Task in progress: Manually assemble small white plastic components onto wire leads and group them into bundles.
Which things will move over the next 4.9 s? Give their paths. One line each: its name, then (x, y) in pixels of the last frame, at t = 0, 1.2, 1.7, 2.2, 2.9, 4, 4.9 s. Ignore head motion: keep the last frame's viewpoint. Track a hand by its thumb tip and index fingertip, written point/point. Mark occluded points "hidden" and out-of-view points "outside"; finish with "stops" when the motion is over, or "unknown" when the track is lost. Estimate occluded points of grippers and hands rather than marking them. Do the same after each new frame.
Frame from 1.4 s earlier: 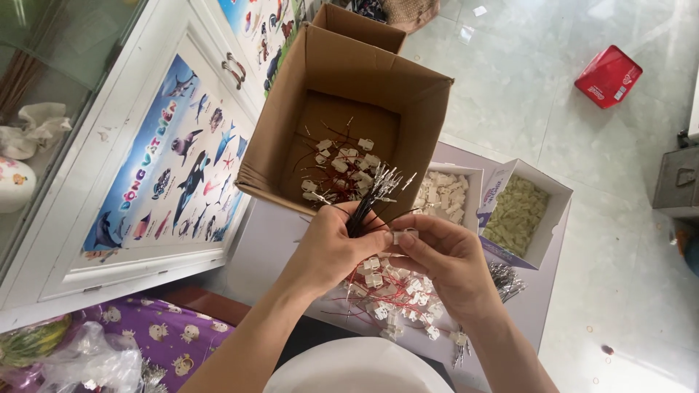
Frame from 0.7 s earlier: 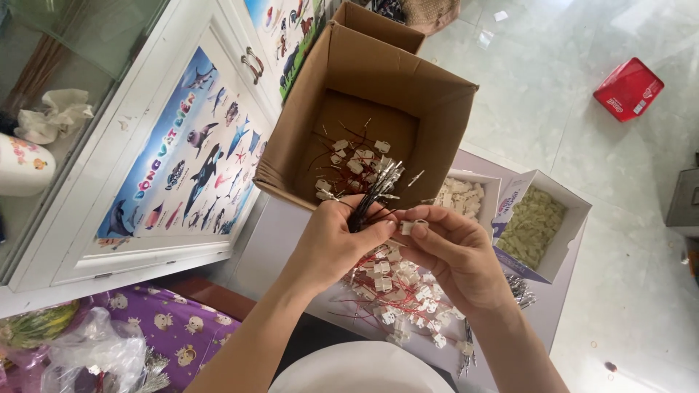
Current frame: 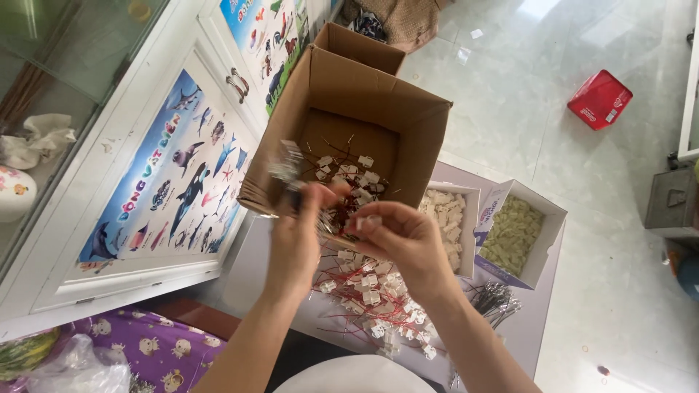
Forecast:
bundle of black wires with metal terminals: (289, 182) (376, 281) (376, 300) (397, 253) (391, 250) (385, 208) (388, 213)
white connector with red lead: hidden hidden hidden hidden hidden (441, 214) (432, 228)
left hand: (310, 190)/(330, 201) (393, 269)/(406, 274) (395, 271)/(399, 282) (399, 261)/(399, 271) (405, 279)/(400, 279) (406, 240)/(401, 243) (400, 242)/(391, 242)
right hand: (370, 218)/(364, 207) (372, 225)/(354, 219) (385, 239)/(366, 230) (468, 300)/(457, 290) (456, 305)/(452, 298) (453, 216)/(433, 205) (449, 224)/(426, 216)

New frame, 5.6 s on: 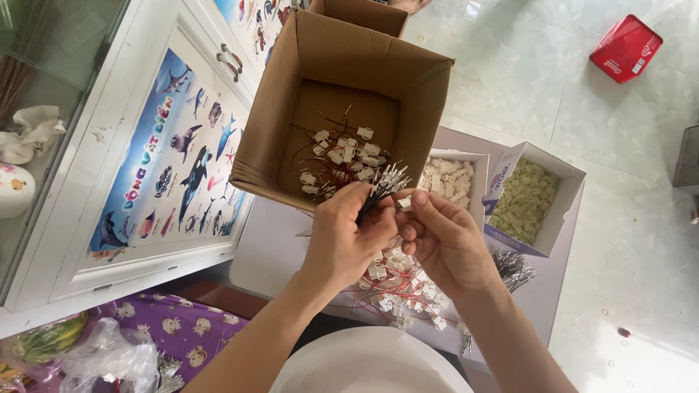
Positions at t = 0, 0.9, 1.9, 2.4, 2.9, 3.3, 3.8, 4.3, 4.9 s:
bundle of black wires with metal terminals: (379, 191) (309, 153) (366, 188) (361, 184) (364, 186) (394, 203) (402, 208) (398, 210) (386, 204)
white connector with red lead: (406, 202) (402, 175) hidden hidden hidden hidden hidden hidden hidden
white connector with red lead: hidden hidden hidden hidden (424, 222) (441, 209) (429, 207) (425, 209) (418, 203)
left hand: (389, 209)/(381, 207) (331, 161)/(347, 167) (374, 193)/(375, 208) (374, 195)/(383, 208) (384, 206)/(383, 215) (405, 212)/(390, 218) (401, 218)/(395, 201) (395, 217)/(390, 202) (395, 210)/(387, 209)
right hand: (425, 196)/(398, 196) (417, 173)/(410, 161) (397, 219)/(399, 179) (399, 224)/(396, 176) (413, 227)/(420, 214) (450, 215)/(437, 195) (434, 214)/(425, 200) (430, 215)/(416, 213) (425, 210)/(410, 200)

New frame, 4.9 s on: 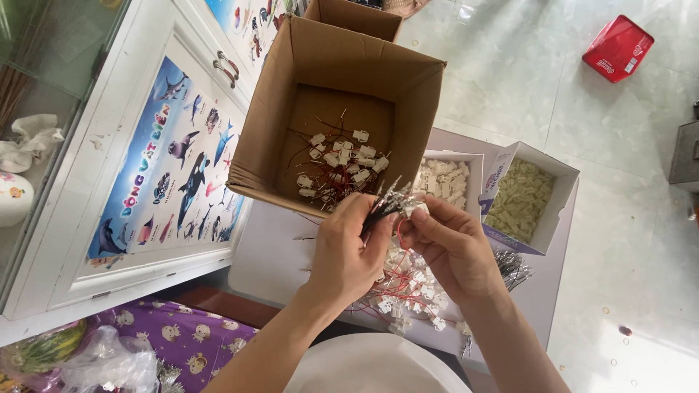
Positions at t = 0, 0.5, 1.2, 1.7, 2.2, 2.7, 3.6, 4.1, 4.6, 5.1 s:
bundle of black wires with metal terminals: (383, 209) (379, 207) (378, 197) (307, 158) (370, 200) (392, 224) (385, 217) (387, 221) (309, 153) (355, 189)
white connector with red lead: (415, 207) (407, 206) (403, 204) (343, 148) hidden hidden hidden hidden hidden hidden
white connector with red lead: hidden hidden hidden hidden (434, 271) (449, 237) (436, 240) (417, 234) (364, 173) hidden
left hand: (392, 215)/(385, 214) (386, 212)/(377, 213) (384, 203)/(376, 210) (320, 168)/(329, 178) (391, 221)/(389, 226) (407, 250)/(398, 252) (398, 238)/(387, 252) (394, 237)/(386, 241) (316, 161)/(331, 171) (366, 203)/(381, 200)
right hand: (422, 214)/(407, 204) (415, 211)/(399, 210) (408, 205)/(393, 203) (438, 251)/(427, 243) (426, 279)/(430, 259) (464, 240)/(451, 225) (448, 246)/(438, 229) (422, 239)/(415, 227) (411, 254)/(406, 247) (416, 260)/(412, 256)

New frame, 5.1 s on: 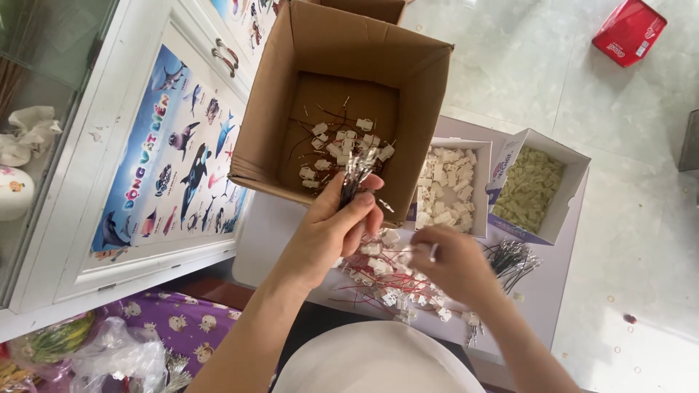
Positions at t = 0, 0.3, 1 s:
bundle of black wires with metal terminals: (354, 178) (386, 187) (403, 221)
white connector with red lead: (428, 252) (427, 239) (451, 237)
left hand: (366, 193)/(380, 189) (397, 205)/(408, 212) (421, 239)/(411, 242)
right hand: (417, 250)/(412, 246) (439, 239)/(427, 230) (460, 226)/(437, 229)

